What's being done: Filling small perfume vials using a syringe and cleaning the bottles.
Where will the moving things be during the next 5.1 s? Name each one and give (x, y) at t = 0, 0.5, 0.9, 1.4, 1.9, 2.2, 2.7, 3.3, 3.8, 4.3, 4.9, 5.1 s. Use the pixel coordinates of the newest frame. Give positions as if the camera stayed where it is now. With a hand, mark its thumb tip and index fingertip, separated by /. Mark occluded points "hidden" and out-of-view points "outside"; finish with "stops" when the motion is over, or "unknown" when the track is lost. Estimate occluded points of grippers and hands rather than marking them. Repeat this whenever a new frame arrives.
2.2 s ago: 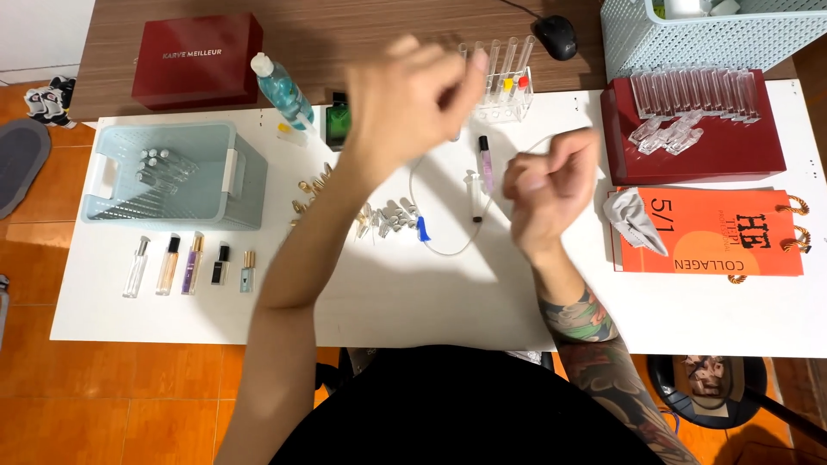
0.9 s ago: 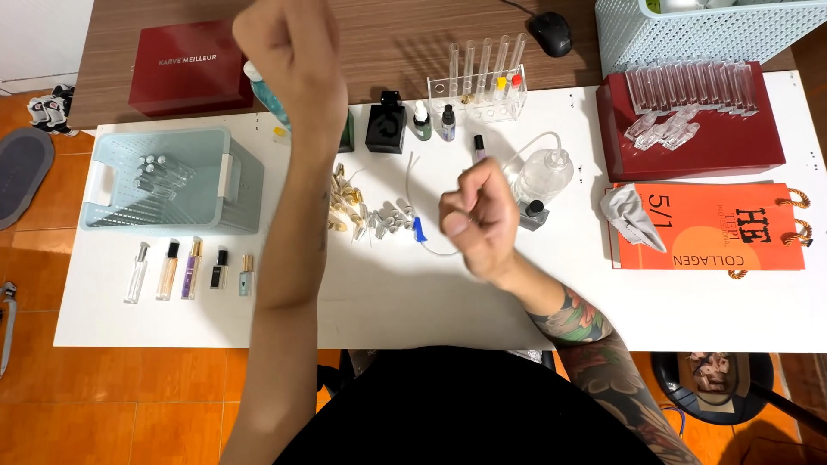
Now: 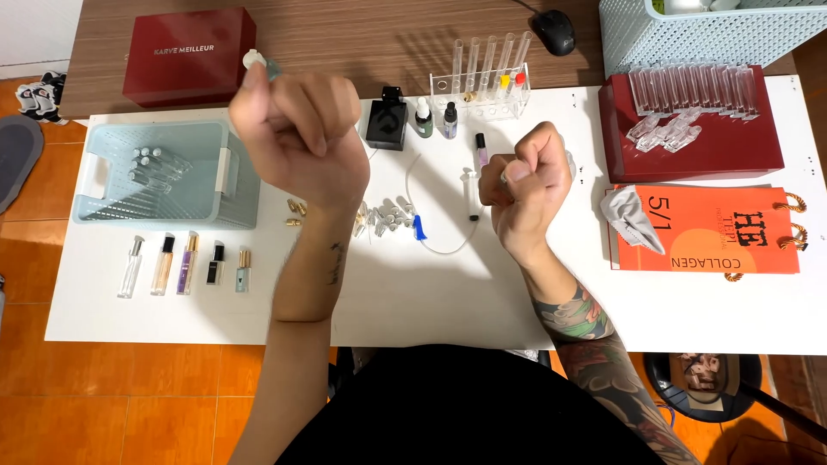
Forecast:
clear glass perfume vial: hidden (558, 157) (435, 253) (534, 172) (490, 198) (407, 143) (388, 135) (398, 138) (411, 149) (466, 193) (471, 199) (472, 198)
silver vial cap: hidden hidden hidden hidden hidden hidden hidden hidden hidden (509, 139) (485, 170) (479, 178)
left hand: (252, 82)/(302, 146) (333, 71)/(349, 127) (235, 23)/(284, 63) (458, 183)/(468, 143) (498, 217)/(490, 182) (420, 165)/(399, 149) (398, 146)/(384, 129) (405, 157)/(393, 138) (417, 166)/(407, 146) (464, 211)/(462, 181) (473, 217)/(469, 188) (474, 216)/(469, 188)
right hand: (519, 162)/(530, 167) (583, 134)/(586, 148) (417, 251)/(437, 241) (559, 162)/(549, 147) (514, 176)/(506, 127) (518, 182)/(514, 176) (517, 239)/(514, 233) (426, 230)/(411, 213) (426, 227)/(423, 215) (522, 132)/(518, 121) (503, 155)/(499, 147) (487, 168)/(486, 153)

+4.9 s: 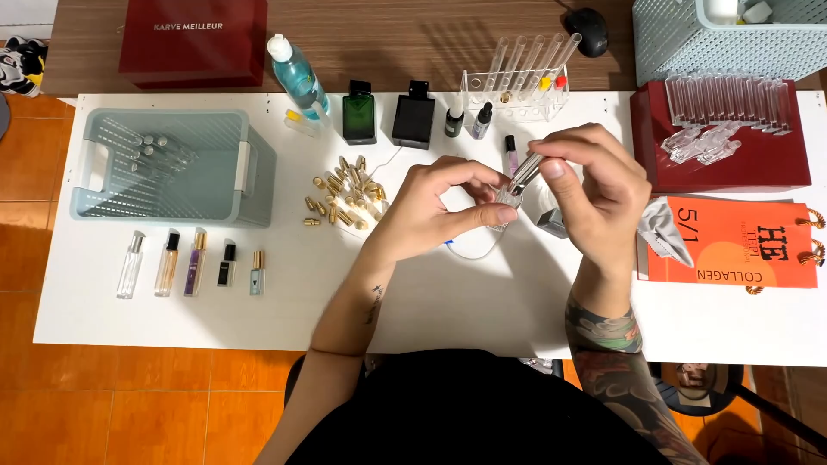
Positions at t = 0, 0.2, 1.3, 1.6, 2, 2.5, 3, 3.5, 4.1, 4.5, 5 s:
clear glass perfume vial: (507, 201) (508, 201) (504, 194) (504, 156) (493, 142) (494, 146) (491, 146) (504, 210) (508, 176) (497, 166) (456, 126)
silver vial cap: (526, 172) (519, 181) (515, 162) (507, 127) (495, 103) (495, 109) (489, 106) (512, 172) (514, 138) (500, 126) (451, 94)
light grey cleaning cloth: (663, 231) (663, 231) (663, 231) (663, 231) (663, 231) (687, 221) (752, 250) (540, 201) (548, 181) (530, 188) (483, 148)
left hand: (508, 222)/(503, 190) (509, 221)/(503, 189) (512, 209)/(501, 121) (511, 184)/(506, 101) (517, 186)/(496, 76) (515, 186)/(495, 81) (513, 189)/(489, 87) (511, 256)/(518, 142) (520, 218)/(515, 116) (514, 209)/(503, 106) (471, 167)/(446, 73)
right hand: (548, 157)/(544, 147) (529, 170)/(529, 153) (489, 209)/(520, 141) (526, 238)/(599, 137) (738, 222)/(753, 210) (717, 242)/(719, 243) (796, 258)/(772, 260) (576, 143)/(564, 168) (573, 103)/(549, 127) (536, 118)/(525, 116) (487, 161)/(492, 100)

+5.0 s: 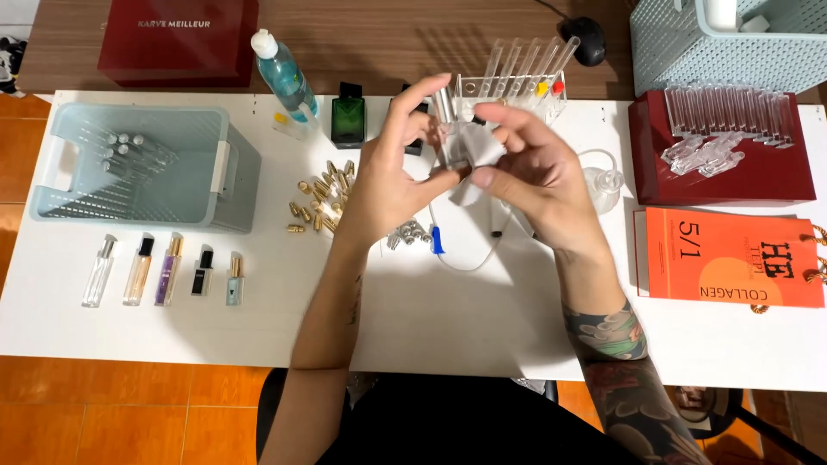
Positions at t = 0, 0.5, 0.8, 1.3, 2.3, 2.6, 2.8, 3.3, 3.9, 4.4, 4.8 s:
clear glass perfume vial: (450, 137) (423, 136) (429, 138) (407, 125) (434, 149) (439, 150) (441, 150) (447, 150) hidden hidden hidden
silver vial cap: (445, 106) (410, 99) (418, 99) (387, 83) (429, 115) (442, 125) (453, 128) (449, 134) (447, 133) (450, 135) (451, 143)
light grey cleaning cloth: (474, 158) (452, 160) (483, 174) (467, 131) (459, 144) (453, 162) (456, 175) (456, 179) (452, 176) (451, 178) (451, 188)
left hand: (465, 179)/(439, 85) (451, 164)/(400, 71) (453, 166)/(409, 71) (436, 145)/(374, 56) (449, 174)/(428, 84) (457, 176)/(444, 99) (444, 185)/(453, 106) (447, 184)/(452, 111) (441, 185)/(447, 108) (431, 177)/(452, 112) (425, 185)/(451, 124)
right hand: (480, 173)/(485, 112) (485, 138)/(472, 137) (519, 101)/(496, 122) (471, 147)/(461, 138) (461, 157)/(456, 134) (451, 170)/(442, 142) (460, 160)/(454, 159) (452, 170)/(445, 166) (448, 180)/(447, 167) (455, 162)/(444, 159) (445, 186)/(445, 177)

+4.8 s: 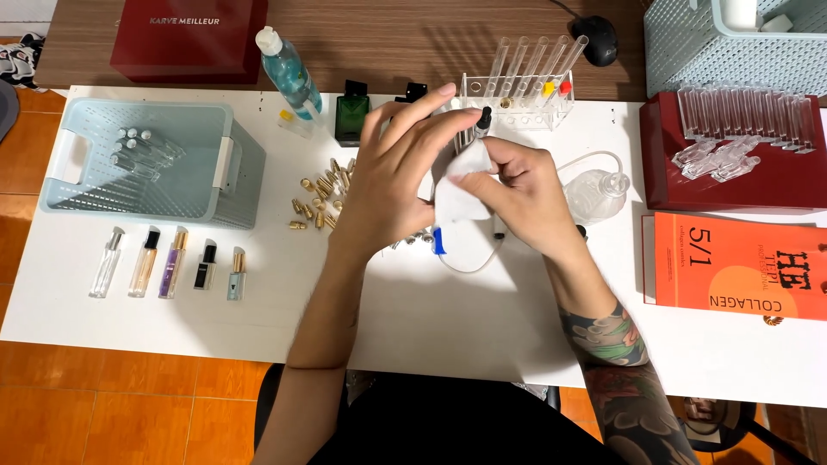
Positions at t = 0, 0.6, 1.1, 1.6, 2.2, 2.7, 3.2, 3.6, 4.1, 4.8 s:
clear glass perfume vial: hidden (455, 161) hidden hidden (463, 170) (464, 183) (460, 177) (466, 184) (461, 188) (467, 191)
silver vial cap: (464, 138) (458, 142) (469, 145) (470, 151) (468, 153) (469, 164) (459, 157) (467, 160) (459, 164) (487, 181)
light grey cleaning cloth: (463, 185) (459, 178) (467, 191) (468, 204) (470, 188) (470, 191) (466, 189) (466, 194) (468, 204) (477, 226)
left hand: (435, 180)/(464, 119) (449, 185)/(463, 119) (451, 191)/(471, 123) (452, 193)/(472, 128) (452, 191)/(475, 127) (470, 201)/(477, 142) (454, 195)/(464, 135) (470, 213)/(469, 132) (473, 209)/(464, 142) (489, 212)/(490, 160)
right hand: (456, 182)/(457, 173) (459, 194)/(450, 160) (471, 187)/(463, 178) (470, 192)/(464, 184) (463, 206)/(464, 177) (465, 216)/(468, 178) (471, 210)/(465, 186) (473, 207)/(463, 190) (475, 215)/(464, 200) (484, 213)/(483, 208)

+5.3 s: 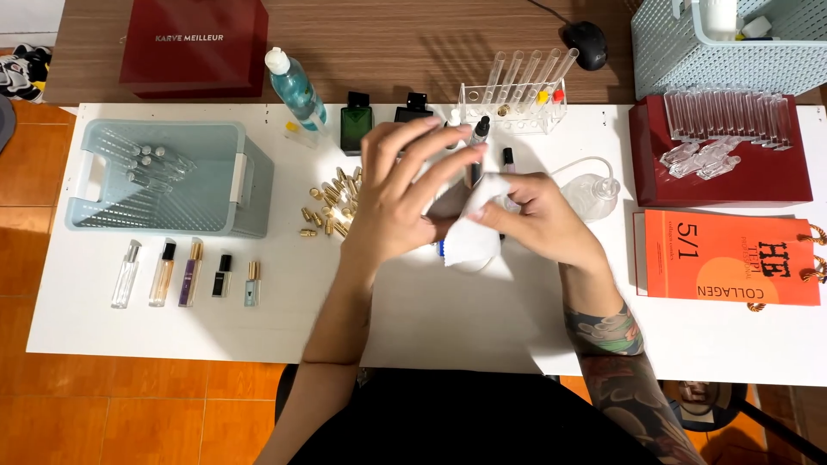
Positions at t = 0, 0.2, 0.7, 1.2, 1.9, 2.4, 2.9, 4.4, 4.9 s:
light grey cleaning cloth: (474, 222) (470, 217) (473, 216) (476, 220) (481, 220) (474, 202) (468, 214) (472, 221) (467, 224)
left hand: (477, 201)/(479, 148) (478, 204)/(468, 145) (483, 201)/(475, 148) (472, 201)/(484, 157) (491, 209)/(480, 159) (483, 194)/(470, 140) (478, 199)/(467, 136) (494, 207)/(493, 157) (481, 220)/(464, 144)
right hand: (481, 207)/(474, 205) (469, 226)/(464, 213) (476, 212)/(476, 208) (479, 220)/(474, 202) (478, 225)/(475, 191) (480, 213)/(472, 190) (483, 204)/(471, 198) (479, 205)/(476, 187) (477, 229)/(461, 204)

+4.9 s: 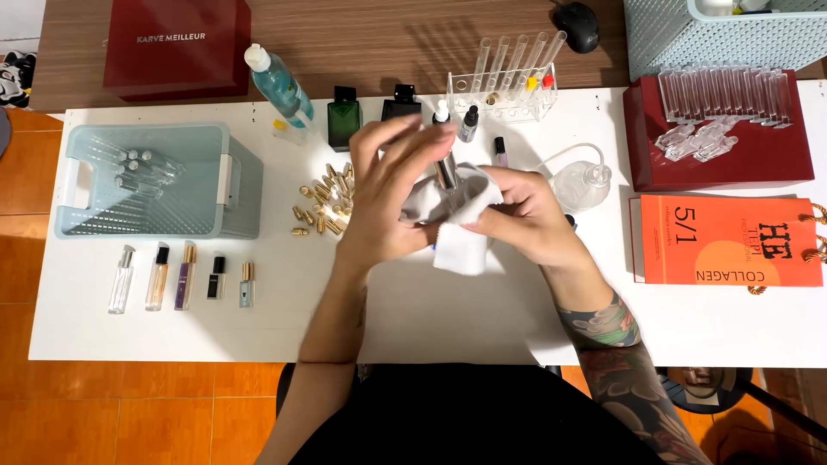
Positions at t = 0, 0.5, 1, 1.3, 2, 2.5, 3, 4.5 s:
clear glass perfume vial: (452, 195) (449, 185) (432, 189) (430, 189) (441, 199) (448, 189) hidden (432, 180)
silver vial cap: (446, 171) (443, 163) (429, 167) (427, 169) (438, 181) (449, 174) (457, 179) (428, 150)
light grey cleaning cloth: (459, 220) (466, 210) (442, 207) (438, 219) (448, 207) (452, 213) (452, 223) (435, 187)
left hand: (472, 216)/(449, 139) (460, 192)/(453, 137) (443, 188)/(434, 141) (432, 196)/(430, 145) (435, 201)/(440, 152) (447, 196)/(452, 148) (450, 199)/(459, 154) (439, 192)/(425, 122)
right hand: (468, 225)/(451, 199) (465, 210)/(459, 185) (446, 213)/(441, 197) (446, 210)/(434, 200) (451, 231)/(441, 184) (454, 226)/(444, 177) (456, 214)/(450, 179) (455, 198)/(437, 158)

